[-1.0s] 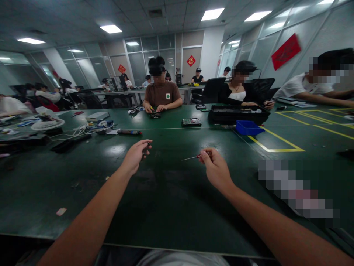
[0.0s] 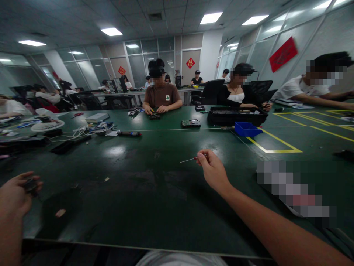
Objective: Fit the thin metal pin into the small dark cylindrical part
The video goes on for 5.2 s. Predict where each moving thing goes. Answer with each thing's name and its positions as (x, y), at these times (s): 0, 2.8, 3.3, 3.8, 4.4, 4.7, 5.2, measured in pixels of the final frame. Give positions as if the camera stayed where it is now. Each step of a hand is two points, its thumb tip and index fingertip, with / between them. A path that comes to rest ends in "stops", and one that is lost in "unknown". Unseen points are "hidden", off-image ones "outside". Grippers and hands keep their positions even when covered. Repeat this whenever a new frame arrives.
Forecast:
small dark cylindrical part: (31, 185) hidden hidden (37, 182) (137, 153) (177, 160) (174, 162)

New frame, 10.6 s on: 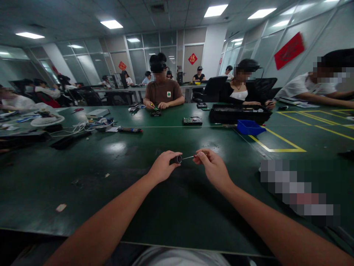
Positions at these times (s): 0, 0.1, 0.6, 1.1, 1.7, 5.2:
small dark cylindrical part: (176, 160) (176, 160) (176, 161) (176, 158) (175, 162) (24, 182)
left hand: (178, 164)/(183, 155) (178, 164)/(183, 155) (179, 166)/(183, 156) (179, 162)/(180, 154) (178, 164)/(179, 162) (28, 178)/(24, 174)

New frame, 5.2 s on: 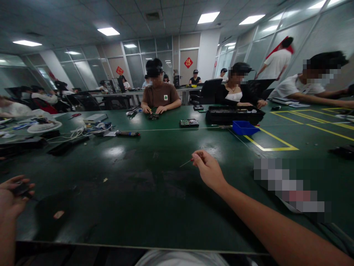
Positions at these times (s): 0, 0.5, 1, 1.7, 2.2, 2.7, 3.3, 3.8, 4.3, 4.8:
small dark cylindrical part: (21, 190) (41, 179) (62, 169) (177, 156) (173, 159) (175, 160) stops
thin metal pin tool with red handle: (191, 160) (191, 160) (191, 162) (190, 170) (192, 156) (193, 156) (190, 158) (191, 159) (193, 159) (193, 156)
right hand: (194, 154)/(192, 158) (193, 155)/(191, 158) (192, 155)/(190, 159) (188, 159)/(192, 166) (197, 152)/(194, 152) (198, 151)/(196, 151) (193, 158)/(190, 156) (194, 156)/(190, 152) (196, 156)/(194, 155) (199, 149)/(196, 152)

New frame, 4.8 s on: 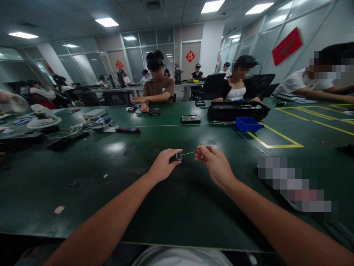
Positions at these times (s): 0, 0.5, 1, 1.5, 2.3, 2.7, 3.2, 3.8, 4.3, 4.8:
small round metal insert: hidden hidden hidden hidden hidden hidden hidden (179, 156) (189, 164) (189, 164)
left hand: (179, 161)/(183, 150) (180, 162)/(184, 151) (180, 164)/(184, 154) (180, 162)/(182, 152) (179, 161)/(184, 151) (177, 160)/(183, 151) (179, 162)/(183, 151) (179, 162)/(183, 152) (176, 157)/(178, 149) (187, 164)/(187, 161)
right hand: (201, 146)/(198, 148) (200, 146)/(198, 149) (197, 150)/(195, 153) (199, 148)/(196, 154) (203, 145)/(201, 148) (197, 150)/(195, 151) (203, 147)/(200, 149) (203, 147)/(200, 151) (207, 145)/(204, 148) (209, 146)/(206, 147)

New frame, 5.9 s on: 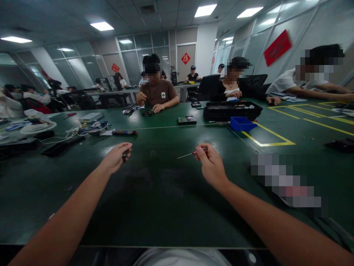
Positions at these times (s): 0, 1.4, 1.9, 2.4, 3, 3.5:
small dark cylindrical part: (126, 154) (33, 180) (40, 176) (47, 172) (148, 150) (171, 161)
thin metal pin tool with red handle: (192, 153) (190, 155) (190, 155) (190, 156) (190, 150) (191, 161)
left hand: (134, 145)/(132, 146) (39, 177)/(37, 171) unknown
right hand: (198, 148)/(195, 150) (195, 149)/(193, 151) (195, 149)/(193, 152) (193, 149)/(192, 152) stops

